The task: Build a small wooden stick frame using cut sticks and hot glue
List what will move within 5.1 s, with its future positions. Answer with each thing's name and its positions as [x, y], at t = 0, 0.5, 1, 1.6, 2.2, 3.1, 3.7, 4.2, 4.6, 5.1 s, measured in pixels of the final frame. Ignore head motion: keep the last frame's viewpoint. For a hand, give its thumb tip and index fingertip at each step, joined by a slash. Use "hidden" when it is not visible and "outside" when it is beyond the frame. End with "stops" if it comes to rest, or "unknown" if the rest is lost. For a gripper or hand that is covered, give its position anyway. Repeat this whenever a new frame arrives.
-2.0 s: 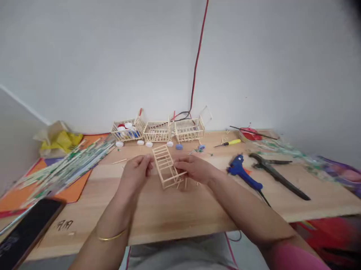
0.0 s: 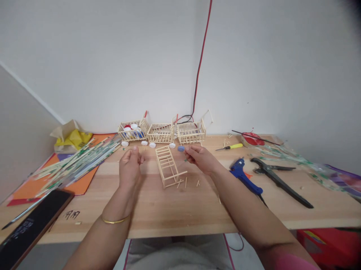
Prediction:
short wooden stick: [124, 159] [124, 159] [124, 159] [124, 159] [124, 159] [150, 160] [175, 160] [171, 165] stops
left hand: [136, 147]/[137, 160] [156, 155]/[153, 155] [156, 154]/[154, 155] [153, 152]/[152, 161] [164, 172]/[162, 174] unknown
right hand: [186, 147]/[186, 155] [183, 150]/[184, 157] [182, 151]/[184, 158] [187, 150]/[190, 159] [190, 184]/[185, 179] [195, 161]/[194, 162] [182, 166]/[178, 166] [185, 166]/[182, 169] [184, 167]/[182, 170] [187, 169]/[184, 171]

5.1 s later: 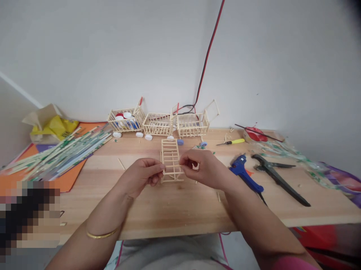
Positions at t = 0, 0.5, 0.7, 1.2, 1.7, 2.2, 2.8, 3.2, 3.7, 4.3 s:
short wooden stick: [171, 166] [171, 166] [172, 166] [172, 166] [177, 163] [194, 193] [221, 237] [209, 219] [188, 210] [215, 255]
black cutting pliers: [277, 175] [277, 175] [277, 175] [277, 175] [277, 175] [277, 175] [277, 175] [283, 176] [263, 189] [222, 216]
left hand: [167, 167]/[162, 174] [166, 166]/[163, 173] [166, 166]/[163, 173] [166, 165]/[163, 172] [160, 159]/[159, 163] [183, 185]/[186, 183] [202, 218]/[204, 220] [198, 204]/[195, 198] [183, 198]/[181, 195] [198, 217]/[199, 217]
right hand: [187, 168]/[184, 170] [188, 168]/[185, 169] [188, 167]/[185, 169] [188, 167]/[186, 169] [190, 166]/[188, 168] [197, 185]/[192, 186] [244, 198]/[240, 195] [280, 182]/[281, 164] unknown

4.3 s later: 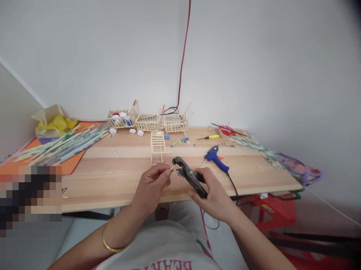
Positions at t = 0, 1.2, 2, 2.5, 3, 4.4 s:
short wooden stick: [171, 169] [173, 169] [184, 168] [184, 166] [179, 166] [165, 165]
black cutting pliers: [191, 178] [187, 178] [199, 174] [212, 159] [240, 157] [237, 158]
blue hot glue gun: [215, 157] [215, 157] [215, 157] [215, 157] [215, 157] [204, 174]
left hand: [171, 171]/[172, 173] [172, 171]/[172, 179] [186, 169]/[188, 172] [185, 169]/[187, 168] [182, 170]/[181, 163] [167, 170]/[165, 169]
right hand: [193, 192]/[192, 173] [187, 188]/[195, 185] [199, 182]/[208, 182] [209, 167]/[219, 171] [231, 158]/[244, 161] [200, 181]/[198, 181]

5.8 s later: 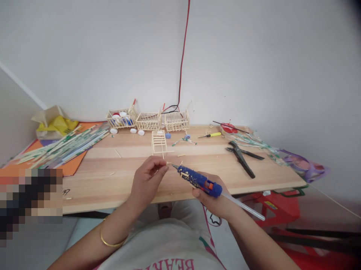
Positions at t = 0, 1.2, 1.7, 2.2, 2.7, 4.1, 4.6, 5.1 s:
short wooden stick: [169, 164] [166, 159] [167, 160] [165, 162] [155, 145] [157, 149] stops
blue hot glue gun: [197, 180] [193, 179] [214, 154] [213, 157] stops
left hand: [167, 167]/[167, 166] [167, 159]/[165, 162] [169, 162]/[163, 155] [171, 172]/[166, 159] [151, 146]/[151, 147] [155, 149]/[153, 155] [158, 153]/[157, 155] [159, 153]/[158, 155]
right hand: [190, 189]/[200, 192] [187, 188]/[197, 187] [210, 153]/[211, 147] [172, 169]/[169, 171] [164, 144]/[162, 146] [163, 148]/[163, 151] stops

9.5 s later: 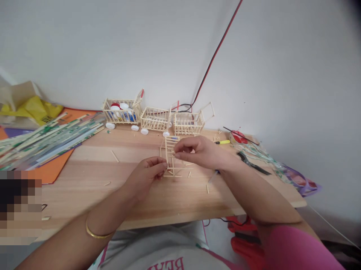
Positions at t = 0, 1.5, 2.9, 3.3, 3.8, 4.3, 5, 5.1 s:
ladder-like wooden stick frame: [170, 157] [186, 162] stops
short wooden stick: [170, 160] [211, 198] [201, 200] [201, 201] [200, 198] [200, 198] [197, 193] [198, 194]
black cutting pliers: [249, 163] hidden [231, 211] [227, 208] [224, 203] [224, 205] [220, 201] [222, 200]
left hand: [171, 165]/[167, 170] [215, 206]/[208, 200] [211, 205]/[210, 201] [213, 205]/[211, 201] [209, 202]/[209, 199] [211, 204]/[210, 202] [207, 199]/[207, 197] [207, 198]/[211, 197]

